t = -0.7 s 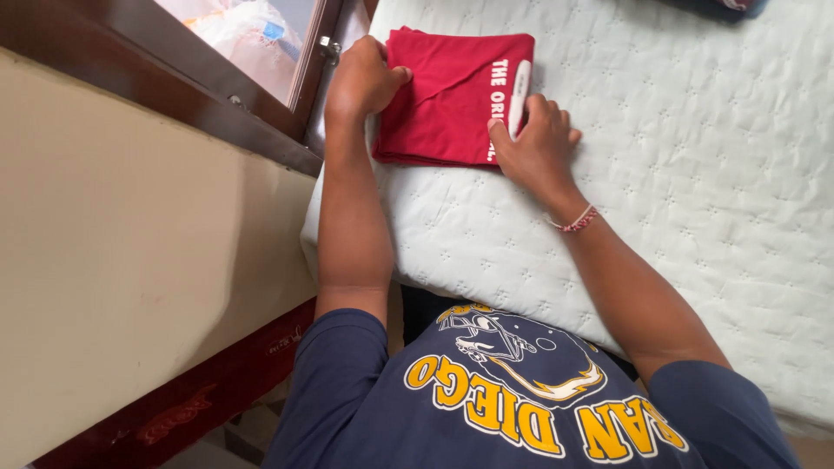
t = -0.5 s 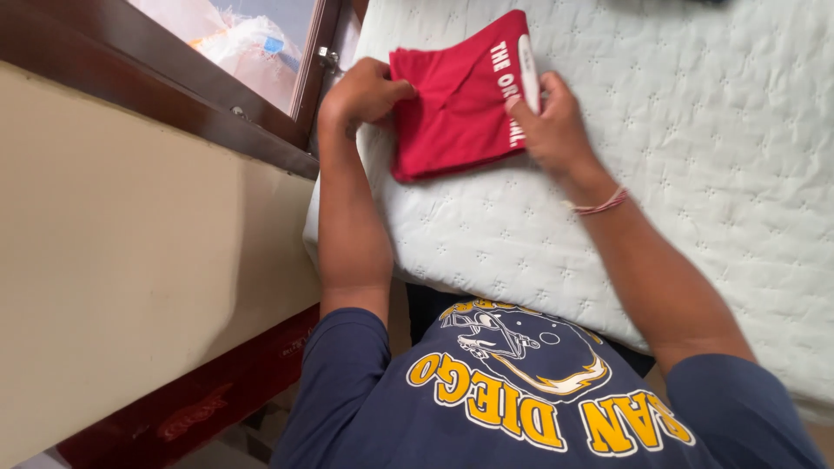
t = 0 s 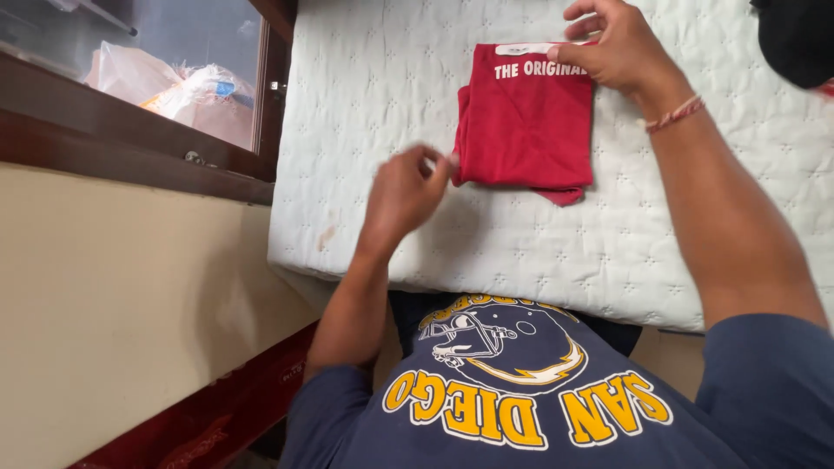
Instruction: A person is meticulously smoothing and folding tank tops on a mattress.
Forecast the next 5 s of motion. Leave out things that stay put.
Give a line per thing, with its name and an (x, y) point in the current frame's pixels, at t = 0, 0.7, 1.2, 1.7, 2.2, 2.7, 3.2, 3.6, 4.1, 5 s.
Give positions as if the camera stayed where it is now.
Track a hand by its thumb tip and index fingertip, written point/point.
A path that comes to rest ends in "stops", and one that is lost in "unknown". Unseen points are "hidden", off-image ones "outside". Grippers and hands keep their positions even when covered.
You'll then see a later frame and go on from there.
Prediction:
left hand: (454, 156)/(444, 176) (470, 141)/(456, 142) (515, 102)/(527, 60) (512, 114)/(516, 67) (518, 168)/(525, 107) (518, 182)/(492, 74) (524, 123)/(506, 62) (511, 176)/(497, 72) (503, 166)/(494, 84) (520, 235)/(523, 173)
right hand: (547, 55)/(565, 24) (577, 159)/(591, 122) (518, 111)/(519, 62) (513, 125)/(536, 63) (515, 169)/(556, 88) (528, 162)/(568, 80) (516, 127)/(550, 64) (509, 163)/(554, 71) (548, 172)/(578, 75) (512, 254)/(516, 180)

